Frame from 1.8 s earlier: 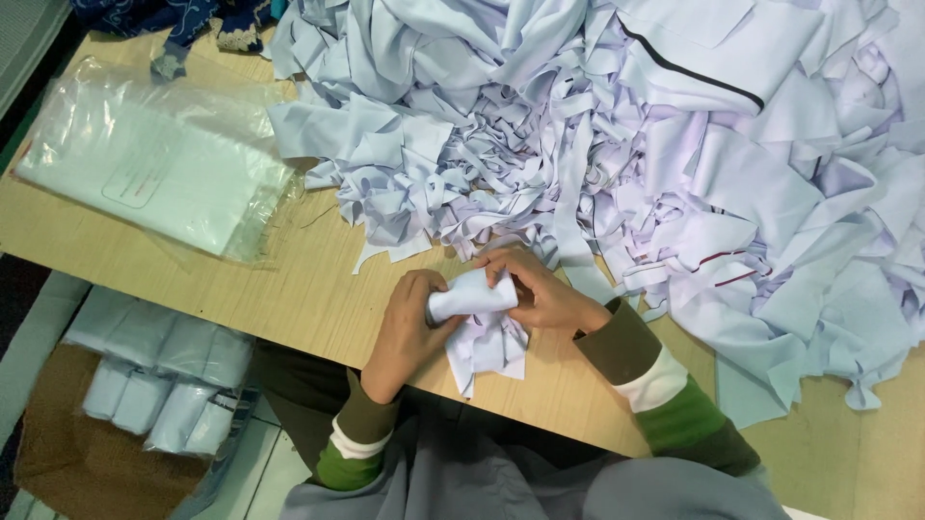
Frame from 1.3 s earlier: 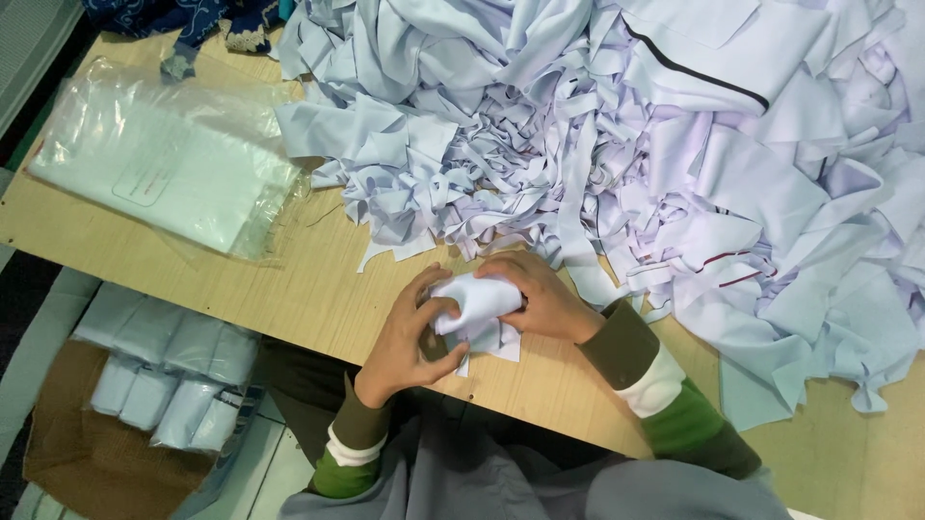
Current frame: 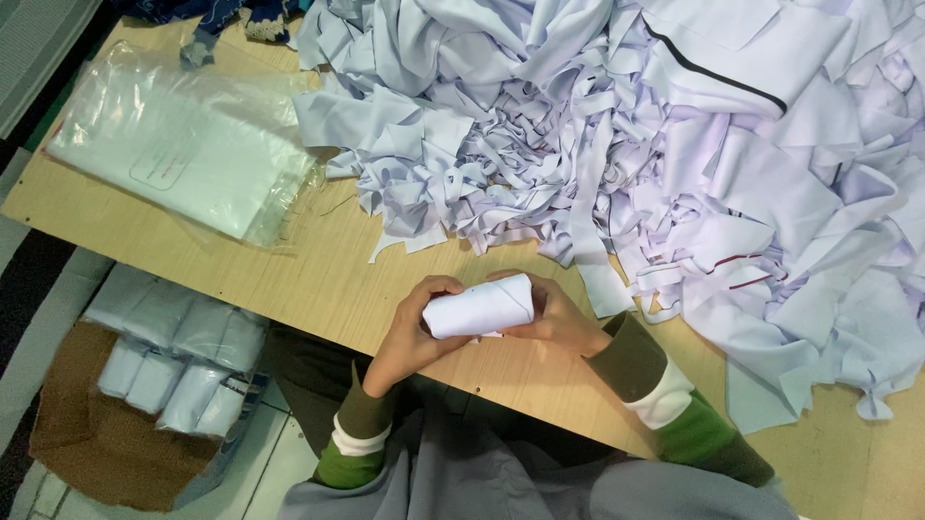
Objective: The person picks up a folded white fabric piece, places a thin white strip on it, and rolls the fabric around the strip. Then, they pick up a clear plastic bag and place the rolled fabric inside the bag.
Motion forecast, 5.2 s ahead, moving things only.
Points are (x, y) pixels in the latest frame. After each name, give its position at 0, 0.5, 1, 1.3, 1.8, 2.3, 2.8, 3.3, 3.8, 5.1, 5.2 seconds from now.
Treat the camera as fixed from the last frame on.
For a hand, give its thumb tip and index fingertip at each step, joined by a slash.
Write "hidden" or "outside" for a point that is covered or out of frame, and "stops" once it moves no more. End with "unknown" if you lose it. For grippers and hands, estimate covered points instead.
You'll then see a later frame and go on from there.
white fabric roll: (480, 308) (482, 305) (492, 293) (491, 297) (485, 289) (479, 289) (388, 258) (317, 203) (325, 201) (428, 268) (462, 286)
clear plastic bag: hidden hidden hidden hidden hidden hidden hidden hidden hidden (292, 237) (323, 229)
left hand: (475, 336)/(458, 291) (476, 328)/(460, 292) (468, 317)/(466, 291) (481, 329)/(461, 291) (492, 325)/(460, 276) (480, 321)/(445, 279) (328, 273)/(312, 253) (228, 190)/(205, 171) (259, 200)/(255, 191) (369, 263)/(367, 271) (380, 260)/(379, 266)
right hand: (495, 337)/(487, 283) (498, 329)/(480, 276) (493, 320)/(478, 270) (493, 321)/(481, 273) (492, 322)/(486, 275) (482, 303)/(479, 257) (390, 255)/(382, 234) (299, 207)/(329, 193) (306, 204)/(337, 191) (409, 260)/(415, 244) (451, 282)/(453, 265)

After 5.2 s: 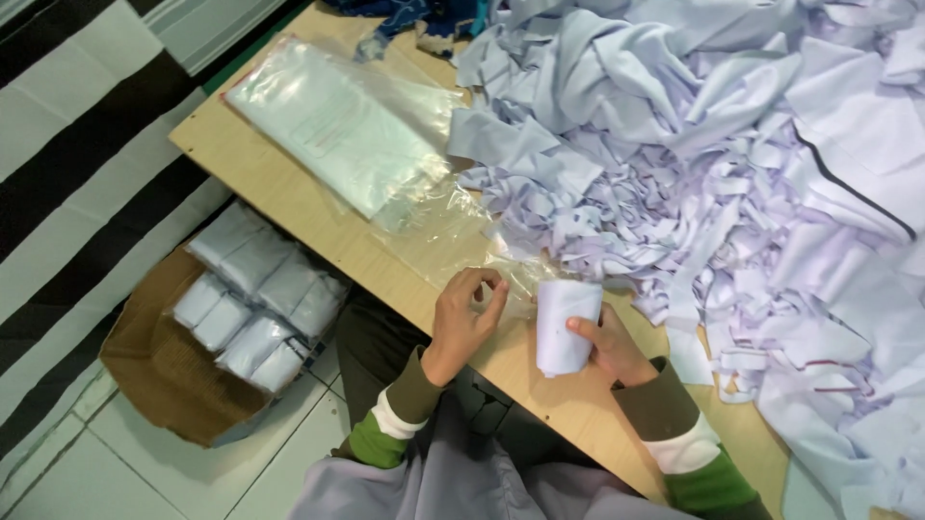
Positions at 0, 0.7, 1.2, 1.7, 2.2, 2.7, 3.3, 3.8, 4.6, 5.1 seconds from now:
white fabric roll: (565, 326) (586, 340) (579, 343) (590, 332) (589, 325) (595, 328) (617, 315) (587, 297) (614, 292) (622, 294)
clear plastic bag: (460, 243) (475, 254) (485, 257) (489, 253) (510, 252) (548, 222) (542, 269) (541, 233) (569, 254) (588, 237)
left hand: (505, 285)/(501, 290) (544, 301)/(543, 292) (539, 298)/(536, 292) (556, 327)/(563, 324) (572, 338)/(571, 327) (539, 328)/(547, 333) (609, 365)/(613, 359) (548, 329)/(550, 331) (607, 350)/(606, 345) (592, 316)/(539, 274)
right hand: (559, 320)/(557, 303) (590, 321)/(564, 315) (579, 334)/(579, 325) (593, 302)/(581, 315) (604, 303)/(598, 308) (628, 312)/(609, 305) (658, 311)/(654, 299) (585, 330)/(635, 276) (607, 308)/(629, 344) (618, 315)/(629, 344)

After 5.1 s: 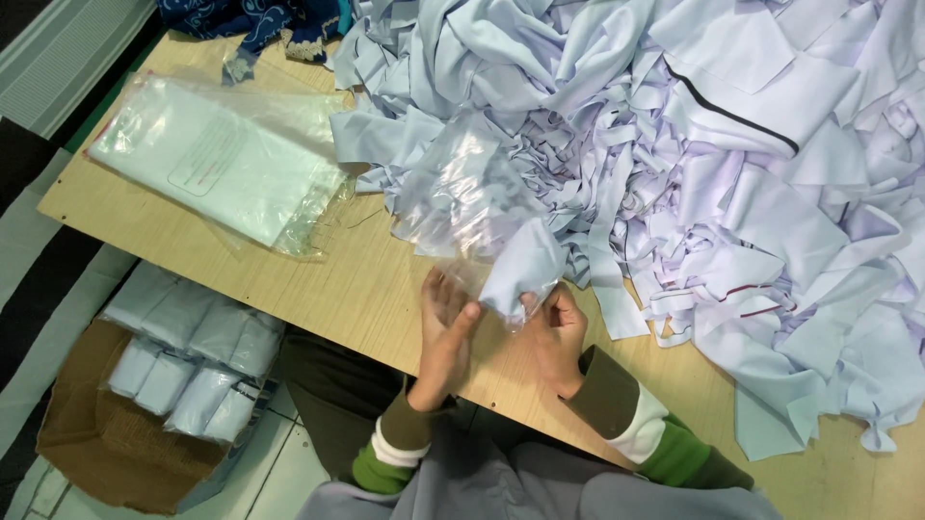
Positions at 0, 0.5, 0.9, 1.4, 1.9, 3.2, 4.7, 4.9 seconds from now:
white fabric roll: (522, 270) (479, 272) (479, 272) (487, 271) (483, 268) (476, 271) (461, 293) (460, 294)
clear plastic bag: (477, 220) (453, 239) (466, 261) (498, 293) (512, 307) (527, 305) (527, 285) (522, 284)
left hand: (481, 302)/(443, 266) (493, 271)/(476, 262) (517, 295)/(494, 294) (523, 293)/(515, 306) (541, 336)/(522, 320) (482, 295)/(469, 252) (453, 304)/(442, 263) (466, 296)/(454, 240)
right hand: (525, 292)/(542, 319) (491, 329)/(484, 309) (495, 337)/(487, 323) (495, 339)/(494, 313) (487, 365)/(491, 326) (497, 303)/(497, 282) (621, 265)/(604, 255) (691, 237)/(629, 233)

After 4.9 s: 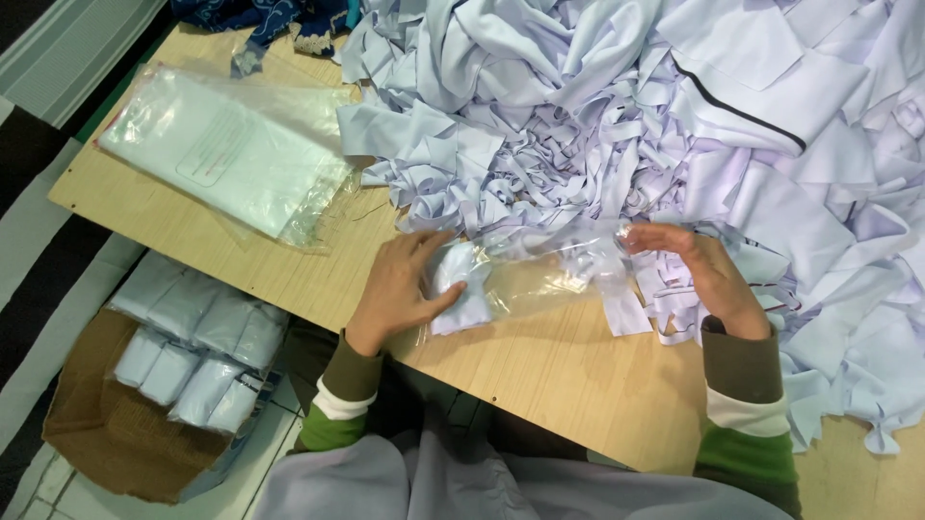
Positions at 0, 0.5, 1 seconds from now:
white fabric roll: (458, 287) (434, 298) (363, 237)
clear plastic bag: (520, 279) (455, 256) (355, 199)
left hand: (465, 289)/(453, 235) (454, 306)/(410, 267) (379, 228)/(318, 209)
right hand: (688, 232)/(628, 229) (586, 264)/(584, 231) (486, 194)/(468, 176)

